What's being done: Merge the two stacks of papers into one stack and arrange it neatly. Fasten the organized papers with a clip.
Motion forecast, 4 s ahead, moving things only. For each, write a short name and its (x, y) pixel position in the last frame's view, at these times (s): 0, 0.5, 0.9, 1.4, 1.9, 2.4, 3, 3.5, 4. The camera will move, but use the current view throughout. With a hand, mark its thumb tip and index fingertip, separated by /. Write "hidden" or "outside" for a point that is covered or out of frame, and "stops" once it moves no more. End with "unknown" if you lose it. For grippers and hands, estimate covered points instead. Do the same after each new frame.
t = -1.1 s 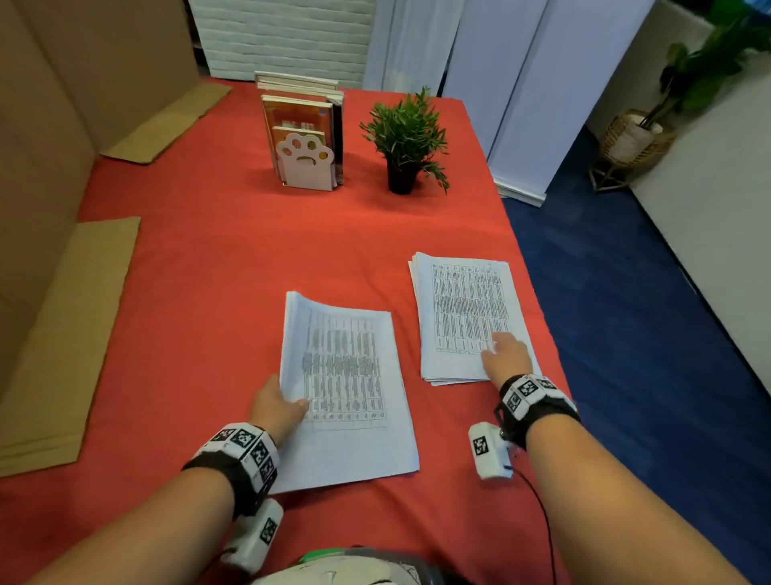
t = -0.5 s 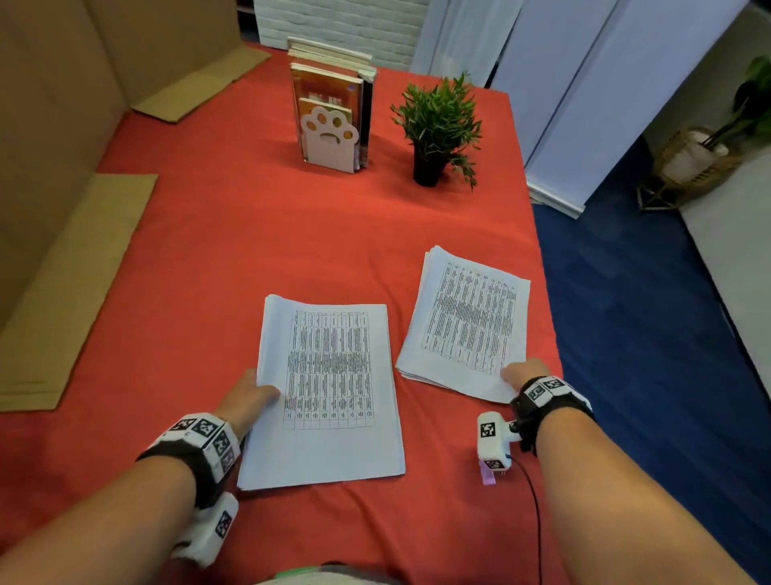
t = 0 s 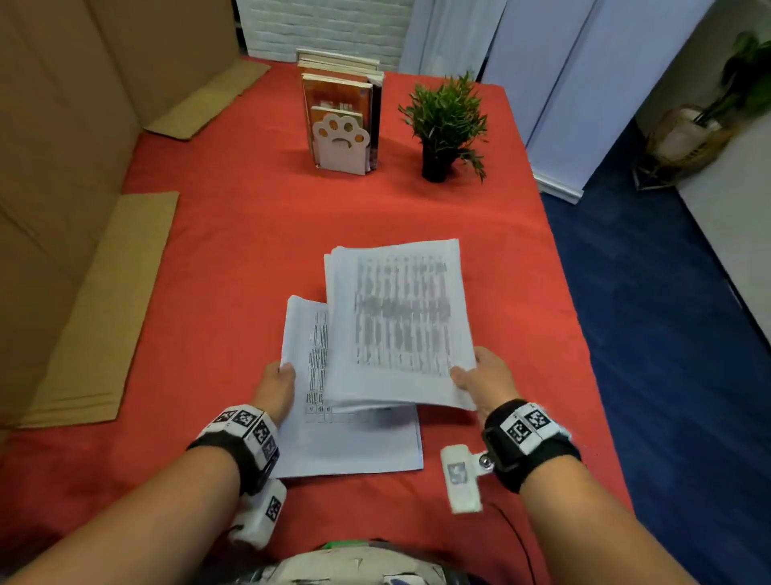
stack of printed papers: (399, 323) (350, 370) (348, 322) (338, 339) (367, 320) (339, 340) (341, 353) (334, 441) (332, 444)
purple binder clip: (531, 448) (531, 448) (531, 448) (531, 448) (531, 448) hidden hidden hidden (495, 431)
left hand: (288, 362)/(287, 363) (294, 378)/(297, 355) (285, 358)/(289, 311) (301, 308)/(239, 261) (308, 336)/(284, 292) (292, 320)/(282, 302) (297, 329)/(295, 314) (296, 408)/(291, 405) (296, 407)/(294, 399)
right hand: (454, 371)/(453, 353) (405, 395)/(431, 367) (400, 343)/(401, 318) (423, 320)/(408, 268) (307, 340)/(271, 266) (415, 289)/(413, 271) (408, 332)/(408, 315) (527, 438)/(529, 425) (501, 430)/(513, 423)

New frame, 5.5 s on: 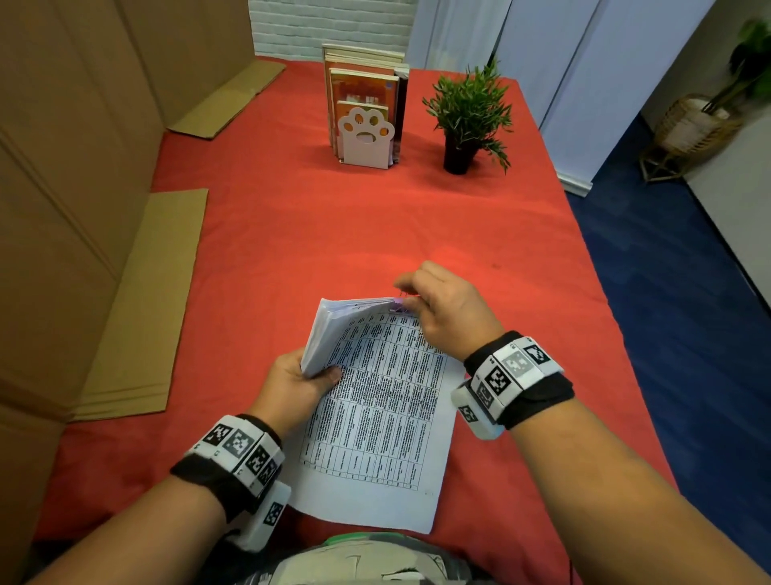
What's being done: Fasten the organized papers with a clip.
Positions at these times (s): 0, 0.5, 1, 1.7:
stack of printed papers: (379, 404) (371, 388) (357, 330) (338, 295)
purple binder clip: (400, 303) (399, 284) (349, 227) (323, 232)
left hand: (339, 373)/(334, 375) (337, 358)/(333, 358) (312, 311)/(307, 305) (299, 354)/(284, 332)
right hand: (401, 299)/(397, 288) (397, 314)/(394, 291) (414, 299)/(452, 247) (408, 323)/(398, 323)

